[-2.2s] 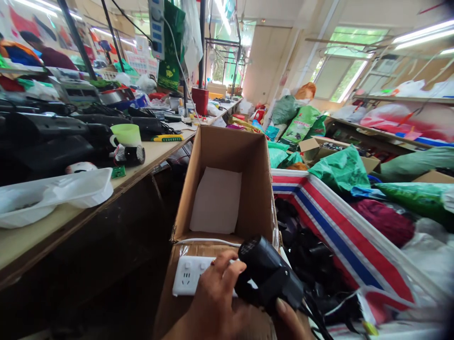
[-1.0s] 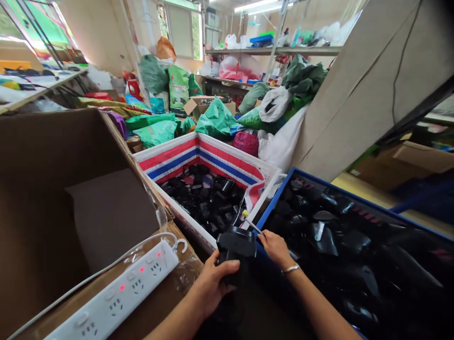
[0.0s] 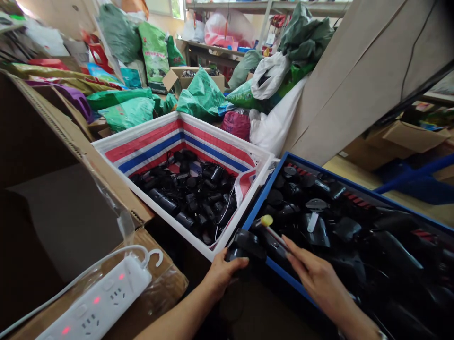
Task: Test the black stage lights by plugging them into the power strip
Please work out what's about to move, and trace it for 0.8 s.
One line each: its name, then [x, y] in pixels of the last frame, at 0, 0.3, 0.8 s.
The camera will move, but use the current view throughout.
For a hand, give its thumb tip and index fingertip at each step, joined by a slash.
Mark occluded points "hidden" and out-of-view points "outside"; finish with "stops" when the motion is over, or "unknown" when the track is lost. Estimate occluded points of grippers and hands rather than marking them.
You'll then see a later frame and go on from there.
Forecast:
black stage light with power cord: [245, 249] [246, 250] [226, 259]
small yellow-headed mallet: [275, 234] [272, 239] [245, 223]
left hand: [248, 260]/[243, 252] [249, 262]/[244, 254] [218, 260]/[232, 263]
right hand: [292, 256]/[283, 235] [297, 257]/[290, 239] [257, 237]/[253, 228]

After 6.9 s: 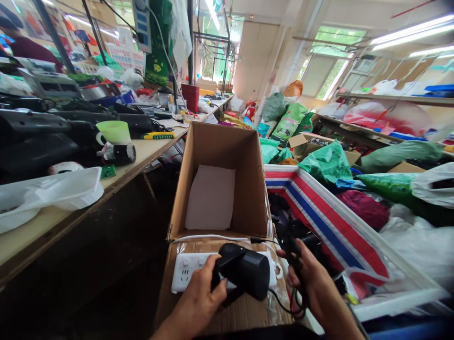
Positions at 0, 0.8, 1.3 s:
black stage light with power cord: [243, 271] [221, 260] [209, 251]
left hand: [227, 279]/[226, 262] [199, 266]/[198, 250] [197, 263]/[197, 250]
right hand: [295, 253]/[291, 238] [287, 256]/[283, 257] [268, 269]/[263, 264]

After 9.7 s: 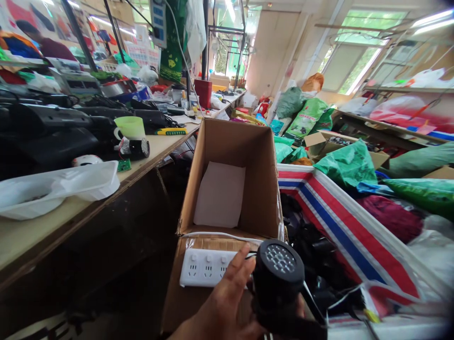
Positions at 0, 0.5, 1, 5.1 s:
black stage light with power cord: [279, 285] [273, 276] [270, 277] [276, 276]
left hand: [263, 323]/[254, 265] [265, 310]/[274, 270] [253, 307]/[250, 259] [262, 302]/[252, 265]

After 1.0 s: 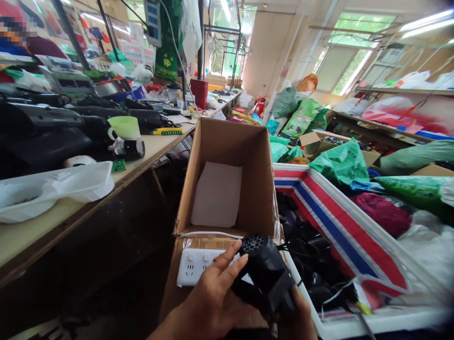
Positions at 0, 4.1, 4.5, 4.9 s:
black stage light with power cord: [267, 274] [272, 273] [261, 278] [257, 291]
left hand: [250, 304]/[247, 257] [259, 299]/[249, 263] [244, 286]/[239, 269] [238, 292]/[232, 268]
right hand: [288, 279]/[271, 278] [277, 295]/[281, 251] [281, 332]/[280, 264] [274, 276]/[271, 261]

